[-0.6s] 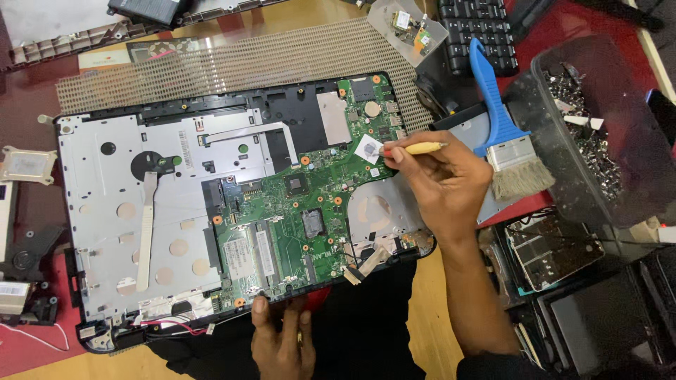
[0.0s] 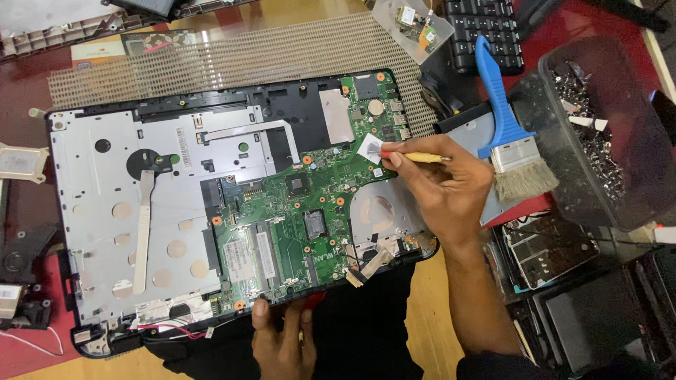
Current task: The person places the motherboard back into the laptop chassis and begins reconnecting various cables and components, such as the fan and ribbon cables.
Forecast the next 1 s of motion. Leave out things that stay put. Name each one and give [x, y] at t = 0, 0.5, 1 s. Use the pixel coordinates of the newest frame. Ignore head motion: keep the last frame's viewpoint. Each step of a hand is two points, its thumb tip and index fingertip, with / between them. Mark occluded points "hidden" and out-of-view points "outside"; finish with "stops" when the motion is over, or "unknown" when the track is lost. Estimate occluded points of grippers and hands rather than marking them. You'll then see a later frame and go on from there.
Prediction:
yellow and red screwdriver: [415, 156] [417, 158] [432, 144]
right hand: [392, 155]/[397, 149] [393, 155]/[397, 148] [415, 140]/[416, 136]

